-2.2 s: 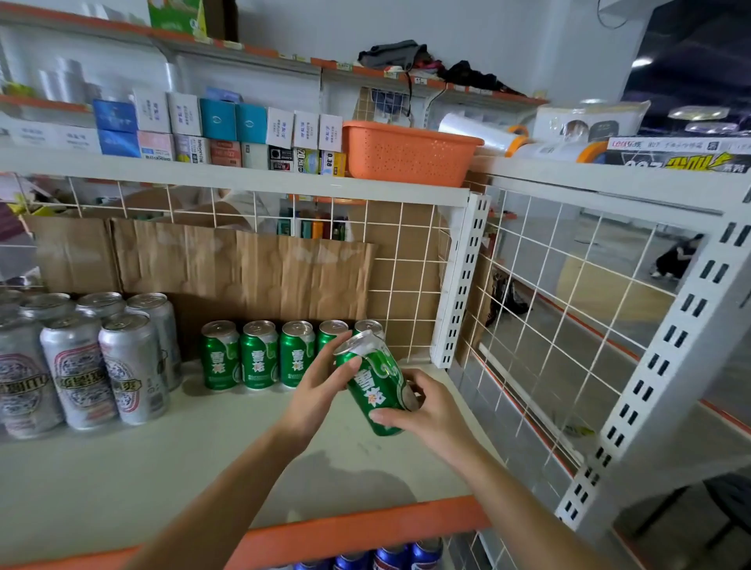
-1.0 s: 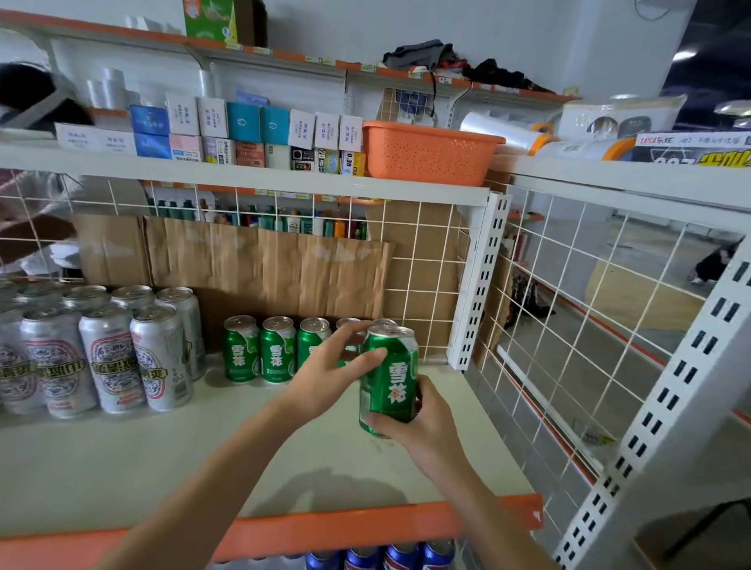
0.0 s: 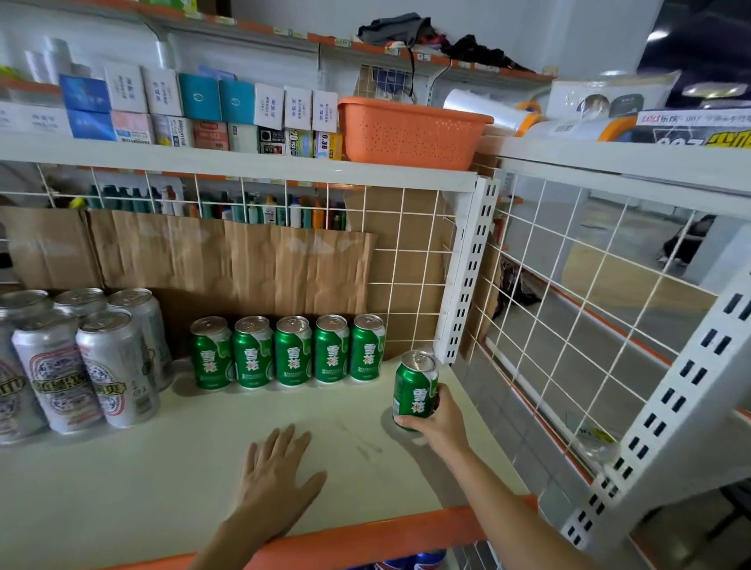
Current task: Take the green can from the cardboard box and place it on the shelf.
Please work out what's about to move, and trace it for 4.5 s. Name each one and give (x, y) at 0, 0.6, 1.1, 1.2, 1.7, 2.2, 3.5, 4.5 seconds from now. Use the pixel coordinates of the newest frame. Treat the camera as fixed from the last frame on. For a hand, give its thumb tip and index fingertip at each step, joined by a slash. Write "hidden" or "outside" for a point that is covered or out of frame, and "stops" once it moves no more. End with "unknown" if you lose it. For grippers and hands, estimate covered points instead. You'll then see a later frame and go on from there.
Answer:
green beer can: (415, 389) (403, 366) (403, 347) stops
left hand: (322, 470)/(309, 422) (323, 468)/(309, 422) (321, 467)/(310, 420) (322, 467)/(309, 422) (323, 467)/(310, 422) (320, 464)/(309, 420) (320, 479)/(310, 423) outside
right hand: (393, 422)/(421, 397) (382, 396)/(407, 368) (385, 377)/(408, 351) (385, 375)/(408, 350) (386, 373)/(410, 348) (369, 370)/(411, 347) (382, 456)/(395, 412) outside

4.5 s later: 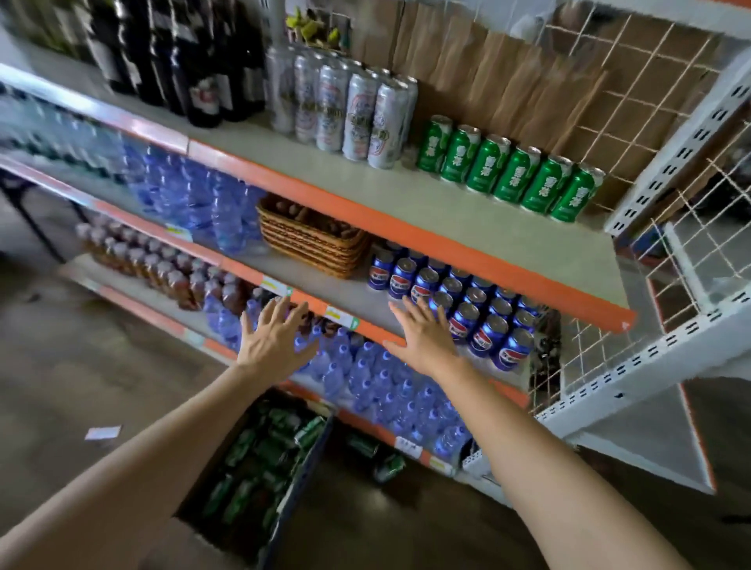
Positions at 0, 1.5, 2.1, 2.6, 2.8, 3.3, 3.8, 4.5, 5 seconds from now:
green beer can: hidden (232, 484) (241, 494) (244, 499) (246, 503) (240, 495) (221, 457) (190, 312) (307, 214)
green beer can: hidden (257, 469) (259, 476) (258, 479) (260, 481) (264, 474) (257, 428) (266, 285) (396, 203)
left hand: (322, 339)/(305, 294) (248, 499)/(224, 486) (256, 498)/(230, 487) (253, 508)/(234, 492) (253, 512)/(235, 493) (246, 502)/(227, 489) (232, 461)/(212, 444) (204, 324)/(198, 292) (321, 230)/(313, 192)
right hand: (382, 338)/(392, 296) (266, 470)/(265, 446) (264, 486)/(258, 457) (264, 494)/(255, 458) (265, 497)/(255, 461) (267, 489)/(266, 458) (266, 442)/(258, 410) (275, 312)/(276, 264) (397, 239)/(410, 184)

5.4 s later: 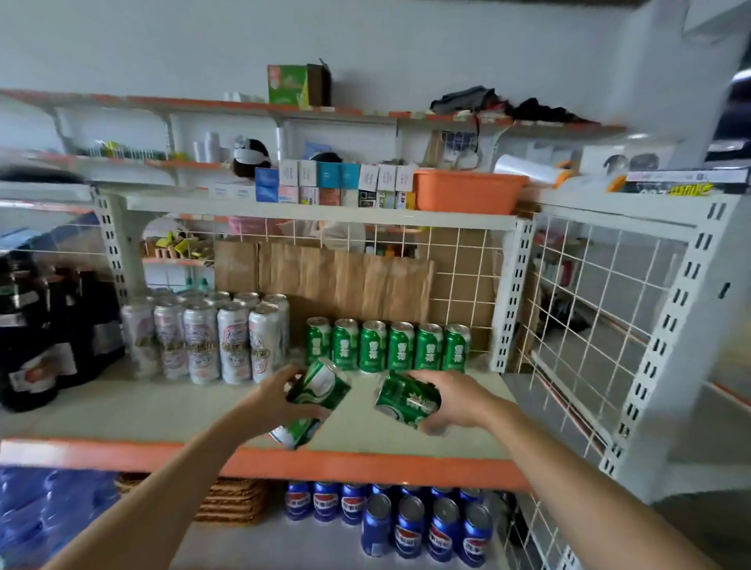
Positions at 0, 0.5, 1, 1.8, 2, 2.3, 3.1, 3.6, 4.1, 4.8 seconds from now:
green beer can: (311, 401) (386, 375) (379, 370) (400, 350) (402, 343) (402, 343) (401, 344) (390, 340) (355, 357) (320, 381)
green beer can: (406, 398) (451, 415) (451, 418) (443, 366) stops
left hand: (338, 419)/(311, 368) (410, 382)/(376, 354) (387, 371)/(378, 353) (401, 357)/(390, 335) (396, 359)/(385, 335) (398, 359)/(388, 339) (394, 332)/(386, 311) (394, 326)/(385, 310) (369, 351)/(355, 332) (325, 383)/(318, 354)
right hand: (419, 428)/(404, 369) (468, 440)/(446, 390) (453, 429)/(441, 381) (403, 339)/(406, 322) (412, 332)/(415, 319) (408, 335)/(416, 320) (406, 370)/(414, 335) (390, 365)/(400, 346) (383, 392)/(395, 368) (372, 430)/(380, 397)

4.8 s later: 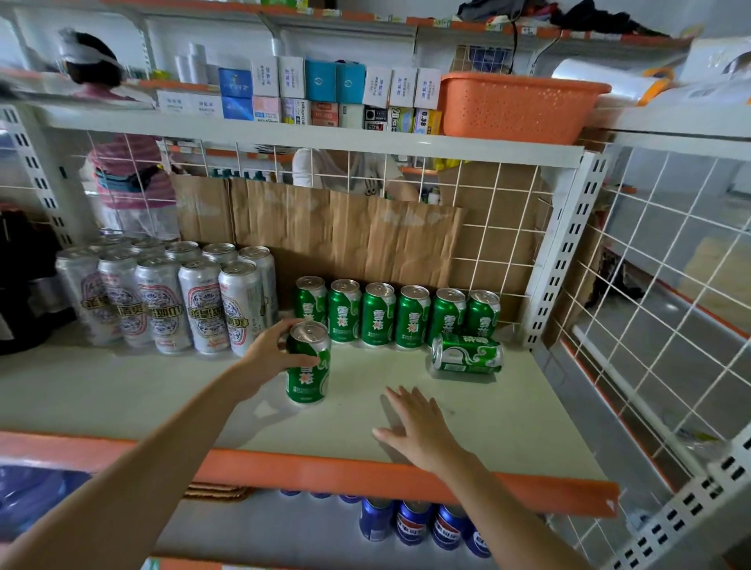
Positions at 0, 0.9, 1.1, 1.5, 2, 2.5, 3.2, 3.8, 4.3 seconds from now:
green beer can: (307, 363) (305, 352) (304, 339) (302, 327) stops
left hand: (313, 366)/(307, 326) (310, 343)/(312, 313) (310, 328)/(310, 300) (307, 315)/(313, 289) (307, 317)/(316, 288) (376, 415)/(365, 373) (375, 409)/(370, 376) stops
right hand: (372, 426)/(384, 382) (379, 428)/(384, 385) (380, 428)/(385, 386) (380, 426)/(384, 386) (380, 426)/(385, 386) (397, 404)/(406, 378) (467, 367)/(481, 326) (468, 379)/(485, 342) (461, 386)/(481, 354)

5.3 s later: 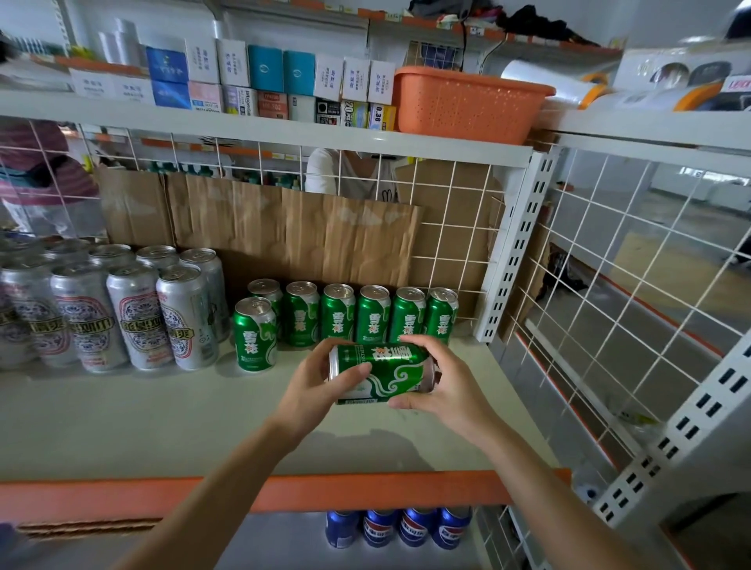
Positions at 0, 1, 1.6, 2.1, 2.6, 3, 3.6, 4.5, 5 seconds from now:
green beer can: (381, 371) (397, 377) (392, 382) (394, 364) (403, 366) (366, 367) (307, 352) (296, 336) (295, 335)
left hand: (372, 371)/(366, 350) (381, 378)/(375, 348) (391, 381)/(390, 356) (393, 368)/(383, 345) (346, 371)/(333, 358) (286, 424)/(267, 393) (275, 428)/(268, 390) (270, 429)/(267, 392) (276, 423)/(267, 392)
right hand: (382, 404)/(397, 338) (407, 364)/(406, 321) (413, 363)/(413, 318) (367, 415)/(402, 338) (385, 405)/(404, 352) (358, 408)/(373, 353) (297, 390)/(324, 340) (288, 368)/(311, 328) (283, 375)/(323, 323)

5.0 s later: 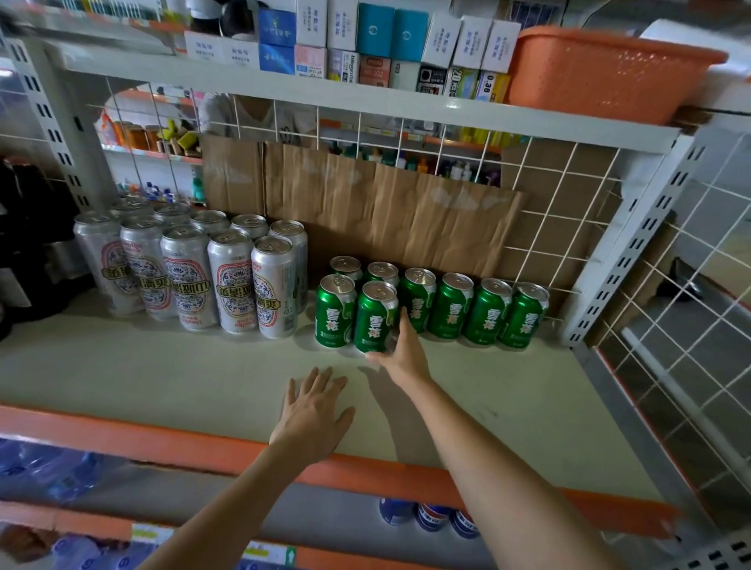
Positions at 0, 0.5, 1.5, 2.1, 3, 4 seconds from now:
left hand: (354, 402)/(344, 369) (352, 403)/(340, 360) outside outside outside outside
right hand: (360, 355)/(401, 307) (417, 375)/(447, 333) outside outside outside outside

